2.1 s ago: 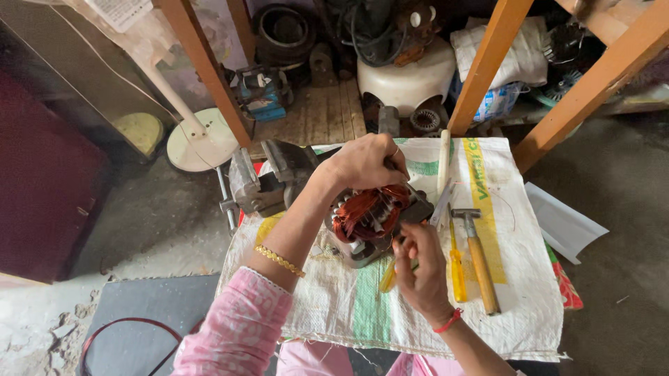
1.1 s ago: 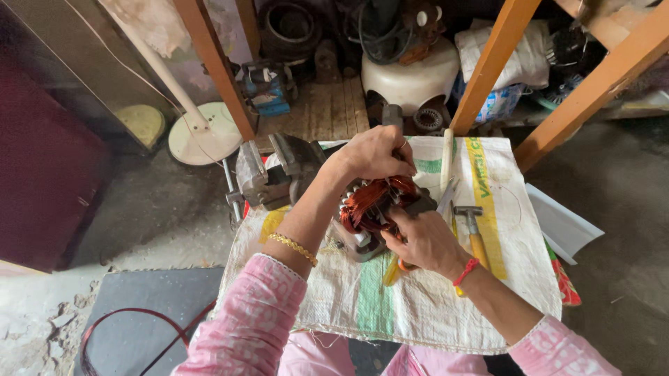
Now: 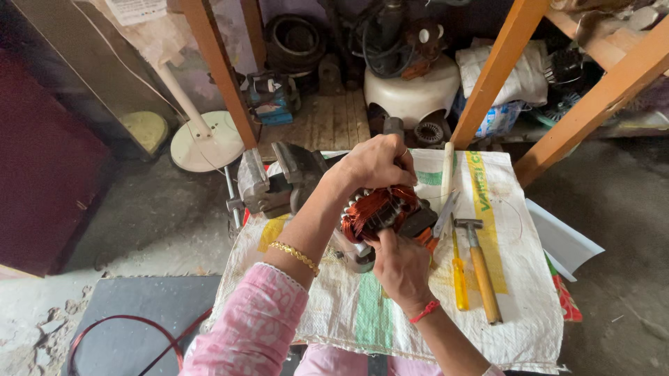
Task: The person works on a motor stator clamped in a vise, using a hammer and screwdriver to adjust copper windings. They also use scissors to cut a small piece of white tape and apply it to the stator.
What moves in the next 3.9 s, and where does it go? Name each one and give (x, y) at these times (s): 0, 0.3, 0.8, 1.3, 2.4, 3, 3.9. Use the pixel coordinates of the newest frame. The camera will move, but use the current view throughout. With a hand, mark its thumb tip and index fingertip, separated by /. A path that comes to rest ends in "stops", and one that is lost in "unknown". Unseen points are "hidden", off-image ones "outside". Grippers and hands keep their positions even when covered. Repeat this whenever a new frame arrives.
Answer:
left hand: (412, 181)/(412, 173) (412, 179)/(413, 170) (412, 180)/(411, 171) (412, 181)/(410, 173) (410, 183)/(411, 175) (408, 185)/(409, 176) (380, 139)/(371, 147)
right hand: (374, 235)/(378, 235) (376, 236)/(379, 238) (373, 246)/(376, 240) (388, 231)/(396, 235) (388, 235)/(389, 220) (396, 242)/(387, 226) (405, 232)/(426, 211)

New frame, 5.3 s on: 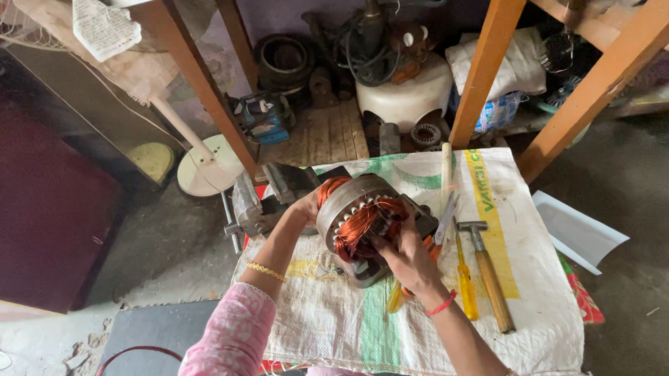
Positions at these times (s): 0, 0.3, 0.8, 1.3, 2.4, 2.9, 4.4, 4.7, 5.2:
left hand: (345, 205)/(355, 186) (348, 199)/(358, 192) (341, 223)/(353, 182) (341, 220)/(349, 186) (347, 194)/(355, 188) (351, 205)/(361, 190) (348, 212)/(355, 184) (346, 196)/(357, 193) (343, 190)/(351, 187)
right hand: (375, 238)/(390, 198) (385, 220)/(386, 206) (385, 223)/(384, 209) (376, 247)/(379, 207) (372, 241)/(374, 211) (376, 234)/(382, 206) (377, 235)/(377, 211) (377, 235)/(383, 209) (373, 235)/(375, 215)

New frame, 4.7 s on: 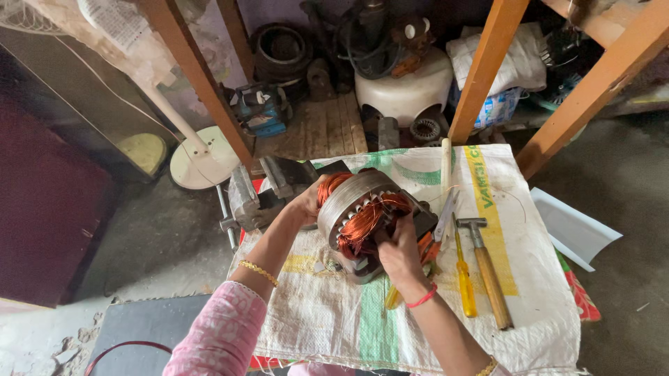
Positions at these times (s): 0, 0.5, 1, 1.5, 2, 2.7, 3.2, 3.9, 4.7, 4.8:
left hand: (347, 192)/(358, 189) (343, 186)/(352, 183) (343, 213)/(351, 181) (344, 217)/(355, 180) (346, 209)/(357, 181) (341, 221)/(357, 180) (343, 220)/(361, 186) (346, 203)/(354, 188) (330, 216)/(355, 177) (337, 215)/(355, 178)
right hand: (378, 232)/(384, 205) (373, 231)/(376, 211) (379, 238)/(394, 192) (378, 247)/(397, 191) (377, 244)/(398, 180) (406, 228)/(424, 200) (381, 249)/(377, 234) (385, 237)/(411, 194) (387, 217)/(390, 192) (385, 220)/(387, 198)

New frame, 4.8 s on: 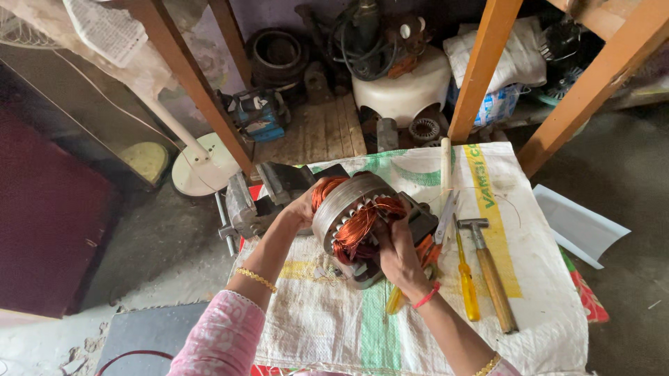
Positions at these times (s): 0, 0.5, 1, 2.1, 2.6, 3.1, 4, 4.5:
left hand: (330, 220)/(348, 183) (340, 208)/(349, 189) (339, 212)/(347, 183) (342, 190)/(353, 185) (341, 194)/(351, 183) (340, 204)/(349, 183) stops
right hand: (377, 225)/(379, 203) (372, 231)/(381, 194) (370, 251)/(383, 200) (379, 227)/(372, 212) (373, 239)/(371, 219) (371, 241)/(383, 199) (374, 238)/(372, 223) (378, 235)/(379, 218)

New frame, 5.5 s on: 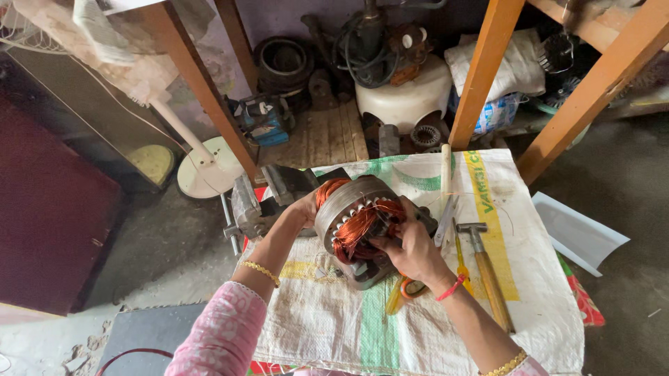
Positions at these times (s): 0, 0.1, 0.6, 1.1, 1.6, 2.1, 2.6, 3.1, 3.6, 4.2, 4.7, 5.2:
left hand: (345, 202)/(353, 185) (345, 204)/(352, 185) (346, 195)/(355, 189) (346, 203)/(352, 184) (346, 208)/(353, 186) (348, 201)/(357, 187) (345, 192)/(355, 188) (347, 198)/(354, 192) (341, 191)/(347, 188) (347, 201)/(357, 189) (344, 194)/(353, 188) (342, 182)/(354, 185)
right hand: (375, 241)/(391, 197) (372, 239)/(393, 195) (371, 236)/(384, 204) (376, 236)/(376, 213) (375, 241)/(387, 187) (371, 240)/(389, 189) (371, 232)/(392, 197) (373, 234)/(377, 205) (373, 232)/(371, 218) (373, 241)/(389, 187) (375, 235)/(389, 192) (374, 233)/(390, 201)

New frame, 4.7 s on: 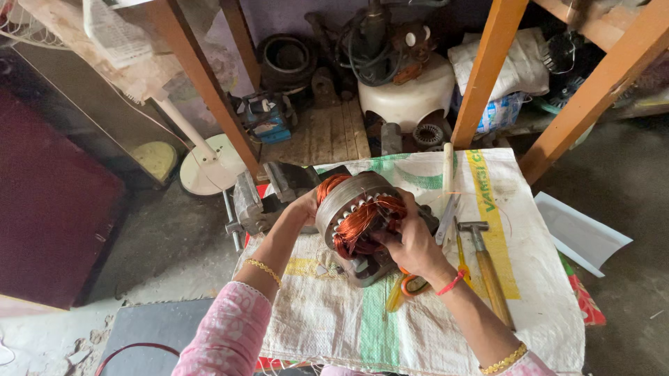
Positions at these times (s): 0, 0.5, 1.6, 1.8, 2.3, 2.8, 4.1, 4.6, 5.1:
right hand: (376, 234)/(389, 190) (374, 231)/(390, 199) (374, 232)/(379, 203) (374, 232)/(383, 202) (370, 239)/(386, 183) (367, 241)/(383, 197) (377, 237)/(372, 214) (379, 235)/(373, 223) (382, 236)/(384, 228)

